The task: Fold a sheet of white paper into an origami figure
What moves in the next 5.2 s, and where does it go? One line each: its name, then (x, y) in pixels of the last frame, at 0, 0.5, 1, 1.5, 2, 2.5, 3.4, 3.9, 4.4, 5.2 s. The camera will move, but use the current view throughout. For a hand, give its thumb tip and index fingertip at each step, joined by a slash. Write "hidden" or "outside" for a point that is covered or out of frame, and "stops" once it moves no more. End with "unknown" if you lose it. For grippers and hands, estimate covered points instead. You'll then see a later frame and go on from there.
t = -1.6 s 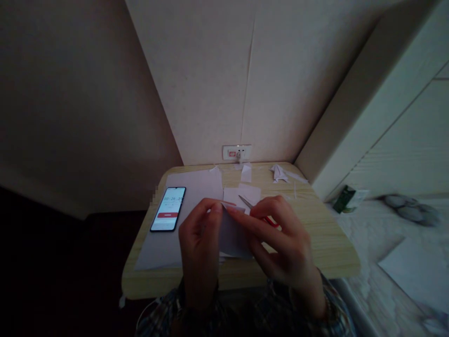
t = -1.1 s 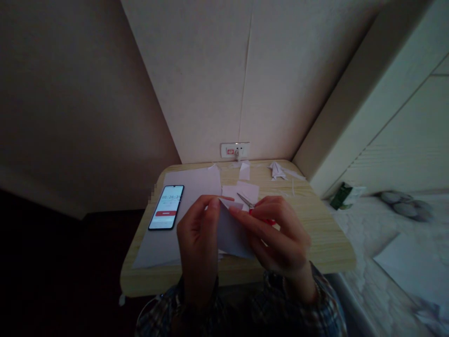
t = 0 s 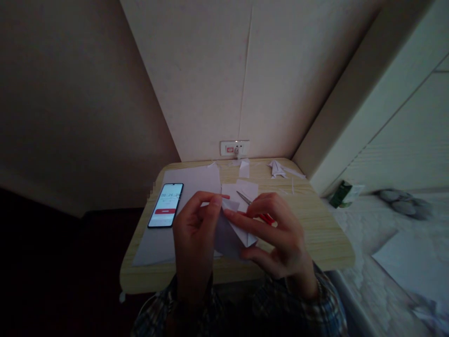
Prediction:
folded white origami paper: (233, 230) (230, 224) (230, 222) (233, 220) (231, 220) (232, 214) (234, 203) (242, 211) (243, 216) (247, 225)
left hand: (220, 194)/(225, 203) (221, 196)/(229, 200) (220, 194)/(231, 198) (231, 204)/(229, 205) (228, 202)/(225, 203) (246, 211)/(231, 193) (247, 212)/(232, 193) (252, 221)/(243, 217) (253, 218)/(243, 217) (258, 231)/(248, 218)
right hand: (247, 248)/(224, 216) (233, 216)/(243, 214) (226, 215)/(241, 223) (235, 211)/(252, 225) (244, 210)/(250, 223) (246, 206)/(251, 219) (245, 200)/(252, 212) (246, 208)/(255, 211) (249, 205)/(259, 213) (263, 197)/(252, 207)

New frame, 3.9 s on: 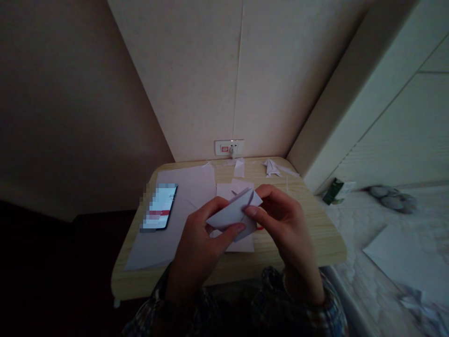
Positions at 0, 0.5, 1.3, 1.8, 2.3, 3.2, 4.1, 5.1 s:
folded white origami paper: (236, 212) (238, 216) (241, 225) (241, 230) (236, 237) (247, 238) (240, 238) (241, 238)
left hand: (246, 221)/(237, 217) (247, 218)/(238, 217) (252, 231)/(243, 218) (246, 215)/(243, 218) (238, 211)/(241, 217) (240, 217)/(245, 220) stops
right hand: (240, 208)/(249, 211) (243, 205)/(254, 213) (257, 196)/(246, 207) (251, 204)/(256, 219) (244, 213)/(250, 220) (246, 213)/(251, 218) (245, 218)/(257, 227) (249, 218)/(258, 224)

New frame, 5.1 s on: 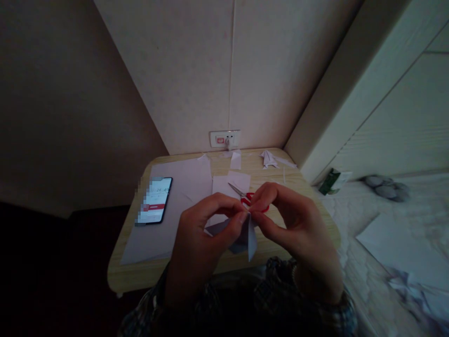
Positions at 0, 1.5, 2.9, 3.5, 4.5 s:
folded white origami paper: (240, 235) (242, 243) (243, 235) (244, 231) (243, 224)
left hand: (241, 211)/(246, 217) (239, 205)/(246, 214) (238, 203)/(236, 207) (238, 204)/(237, 209) (236, 199)/(231, 205)
right hand: (248, 212)/(258, 219) (246, 205)/(252, 213) (236, 211)/(253, 221) (234, 207)/(254, 222) (249, 203)/(248, 223)

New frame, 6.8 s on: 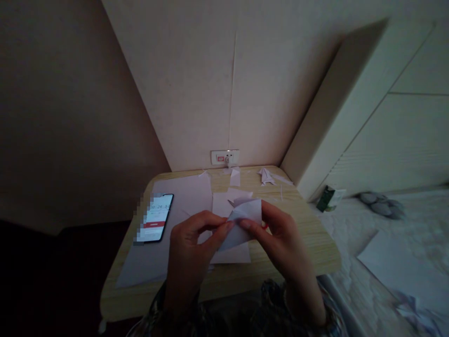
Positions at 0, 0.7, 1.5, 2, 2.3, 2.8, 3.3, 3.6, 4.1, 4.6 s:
folded white origami paper: (242, 223) (240, 229) (235, 230) (233, 234) (220, 225) (218, 215) (231, 234) (231, 223) (233, 215) (243, 212)
left hand: (229, 223)/(232, 233) (230, 226)/(230, 230) (227, 222)/(227, 231) (233, 226)/(233, 219) (221, 213)/(211, 197) (222, 213)/(200, 188) (239, 228)/(231, 217) (230, 218)/(219, 215) (225, 209)/(224, 212) (227, 208)/(234, 196)
right hand: (237, 219)/(239, 222) (234, 222)/(240, 231) (228, 227)/(236, 231) (238, 214)/(246, 226) (235, 219)/(241, 226) (234, 219)/(241, 231) (237, 218)/(242, 222) (238, 214)/(242, 219) (234, 209)/(238, 212) (243, 207)/(244, 208)

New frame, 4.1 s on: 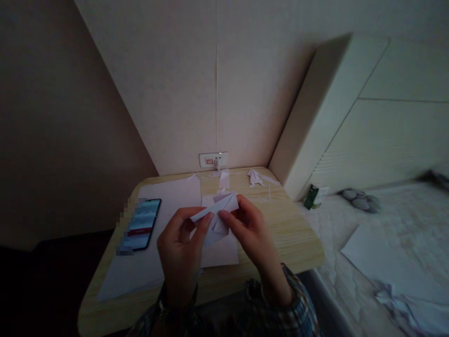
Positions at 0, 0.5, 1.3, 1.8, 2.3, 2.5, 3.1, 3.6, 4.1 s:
folded white origami paper: (217, 217) (226, 214) (230, 215) (222, 212) (219, 204) (211, 165) (205, 146) stops
left hand: (209, 212)/(208, 214) (210, 210)/(217, 198) (214, 220)/(226, 197) (170, 207)/(147, 202) (176, 193)/(177, 187) (185, 152)/(195, 159) (197, 139)/(190, 138) (200, 143)/(204, 143) (203, 141)/(205, 136)
right hand: (217, 212)/(222, 214) (226, 209)/(228, 210) (233, 207)/(237, 209) (225, 206)/(230, 210) (222, 195)/(226, 199) (212, 162)/(217, 166) (205, 141)/(208, 148) stops

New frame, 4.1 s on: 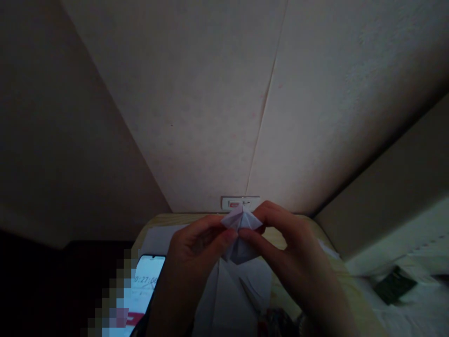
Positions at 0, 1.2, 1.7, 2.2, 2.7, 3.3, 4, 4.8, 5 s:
folded white origami paper: (241, 235) (250, 258) (250, 257) (249, 252) (246, 257) (245, 260) (241, 257) (224, 236) (223, 236)
left hand: (236, 228)/(240, 225) (253, 235)/(253, 243) (256, 239)/(251, 237) (253, 241)/(254, 247) (247, 235)/(245, 253) (247, 235)/(242, 255) (245, 239)/(239, 255) (235, 235)/(227, 215) (230, 238)/(227, 209)
right hand: (238, 224)/(242, 241) (259, 223)/(260, 227) (259, 223)/(259, 225) (254, 225)/(257, 235) (254, 222)/(252, 234) (257, 225)/(258, 236) (250, 228)/(253, 235) (252, 224)/(256, 234) (249, 231)/(253, 240)

